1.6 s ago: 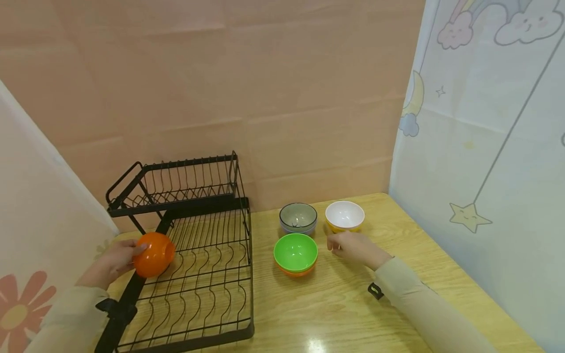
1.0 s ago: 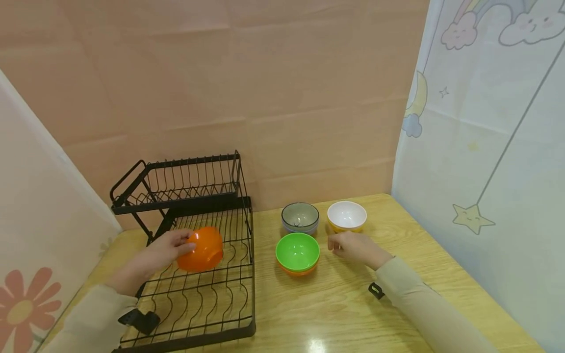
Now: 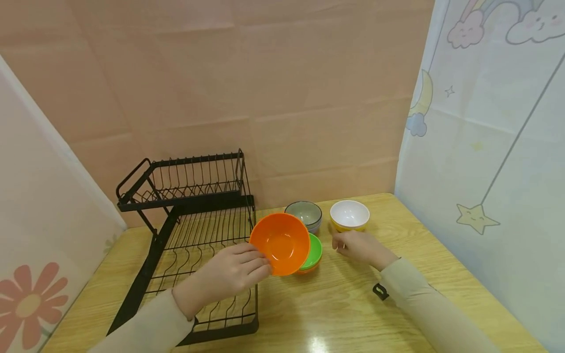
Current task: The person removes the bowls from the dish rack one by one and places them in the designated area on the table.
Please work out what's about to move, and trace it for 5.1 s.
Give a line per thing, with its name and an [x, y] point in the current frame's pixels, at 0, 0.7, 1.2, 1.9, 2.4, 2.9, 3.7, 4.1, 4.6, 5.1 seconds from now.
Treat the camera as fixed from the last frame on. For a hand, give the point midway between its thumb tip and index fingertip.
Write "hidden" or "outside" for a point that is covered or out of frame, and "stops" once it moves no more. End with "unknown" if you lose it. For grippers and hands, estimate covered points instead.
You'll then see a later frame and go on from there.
orange plastic bowl: [280, 243] [284, 247] [283, 246] [280, 244] [282, 245] [284, 247] [285, 247] [285, 248] [287, 248] [307, 226]
left hand: [273, 272] [277, 275] [278, 273] [276, 269] [279, 273] [281, 273] [282, 276] [262, 238] [247, 289] [247, 289]
right hand: [343, 253] [345, 252] [330, 223] [288, 265] [295, 273] [298, 272] [301, 270] [301, 271] [302, 271] [321, 248]

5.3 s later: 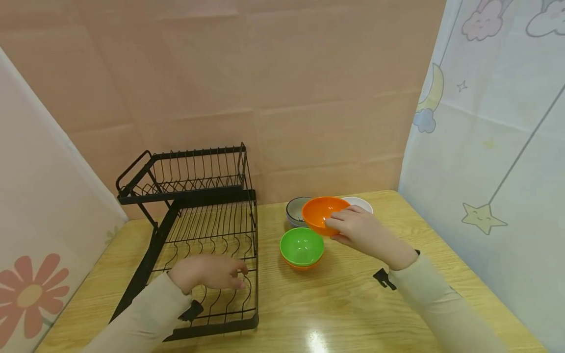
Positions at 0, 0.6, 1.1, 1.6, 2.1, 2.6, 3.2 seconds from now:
orange plastic bowl: [327, 215] [344, 240] [345, 251] [343, 252] [346, 249] [346, 248] hidden
right hand: [337, 238] [357, 252] [356, 262] [350, 263] [349, 269] [348, 273] unknown

